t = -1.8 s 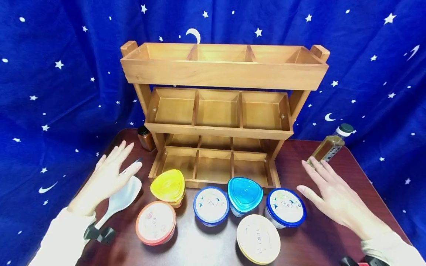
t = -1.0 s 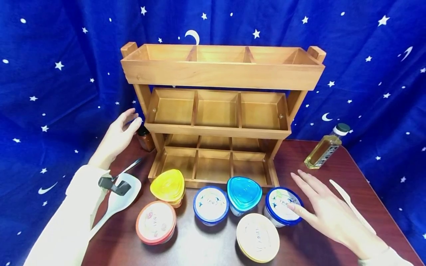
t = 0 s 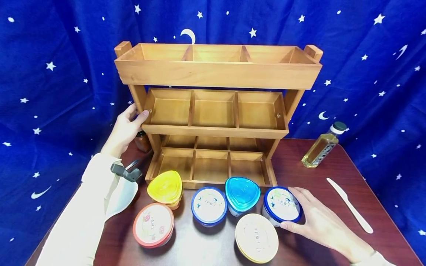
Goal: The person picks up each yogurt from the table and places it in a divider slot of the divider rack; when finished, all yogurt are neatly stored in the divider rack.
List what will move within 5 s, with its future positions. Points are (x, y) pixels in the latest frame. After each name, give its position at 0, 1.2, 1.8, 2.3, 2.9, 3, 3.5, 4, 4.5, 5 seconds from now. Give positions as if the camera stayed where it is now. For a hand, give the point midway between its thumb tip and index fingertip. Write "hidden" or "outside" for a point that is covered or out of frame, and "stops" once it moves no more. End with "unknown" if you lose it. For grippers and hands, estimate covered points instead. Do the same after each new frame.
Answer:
yogurt cup with round dark blue lid: (282, 206) (295, 177) (263, 160) (252, 163) stops
right hand: (290, 206) (305, 178) (274, 159) (264, 161) (263, 162) (266, 161) (270, 170) (254, 191) (248, 192) (251, 187)

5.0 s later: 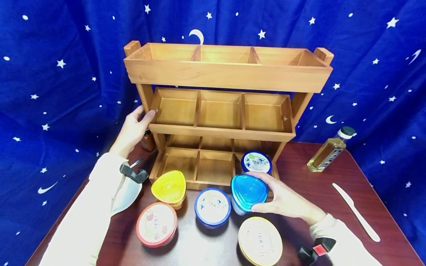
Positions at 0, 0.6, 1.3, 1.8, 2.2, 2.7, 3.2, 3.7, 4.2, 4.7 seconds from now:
yogurt cup with triangular light blue lid: (249, 193) (242, 170) (224, 160) (217, 162) (216, 162) (217, 163) (218, 159) stops
right hand: (256, 189) (252, 165) (231, 155) (225, 159) (224, 158) (225, 157) (223, 154) (192, 174) (181, 182) (179, 185)

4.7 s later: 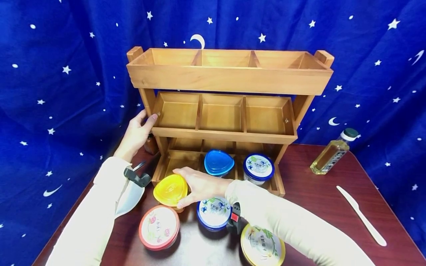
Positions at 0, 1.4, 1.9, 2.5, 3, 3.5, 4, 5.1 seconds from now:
yogurt cup with triangular yellow lid: (171, 191) (171, 162) (171, 161) (173, 164) stops
right hand: (181, 187) (183, 159) (182, 158) (183, 162) (183, 160) (185, 170) (237, 194) (274, 240)

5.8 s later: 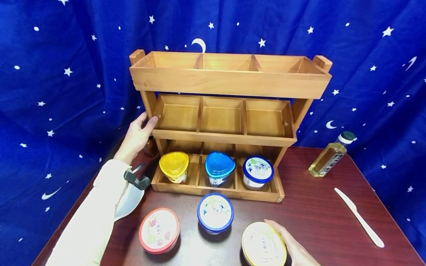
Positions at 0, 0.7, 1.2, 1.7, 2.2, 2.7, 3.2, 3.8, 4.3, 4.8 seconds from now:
yogurt cup with round yellow-rimmed lid: (264, 245) (294, 189) (304, 133) (293, 122) (291, 122) (285, 122) (274, 121) (270, 124) stops
right hand: (274, 244) (308, 192) (318, 136) (306, 125) (302, 125) (296, 124) (284, 122) (281, 124) (287, 125) (297, 147)

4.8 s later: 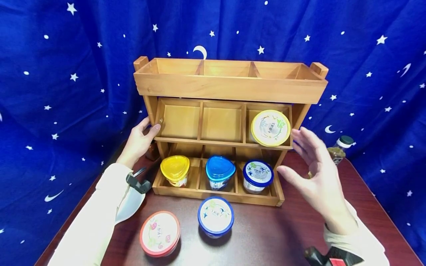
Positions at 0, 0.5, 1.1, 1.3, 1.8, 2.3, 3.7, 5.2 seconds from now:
yogurt cup with round dark blue lid: (216, 216) (216, 216) (216, 216) (215, 216) (215, 215) (219, 203) (224, 122) (220, 125)
right hand: (295, 150) (247, 194) (231, 214) (226, 214) (224, 215) (229, 204) (235, 124) (233, 124)

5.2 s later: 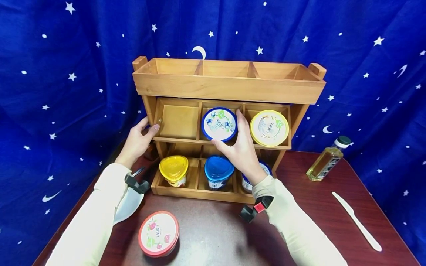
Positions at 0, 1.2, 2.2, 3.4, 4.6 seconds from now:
yogurt cup with round red-rimmed lid: (158, 233) (158, 233) (158, 233) (168, 195) (174, 118)
right hand: (232, 124) (180, 204) (169, 231) (178, 196) (183, 119)

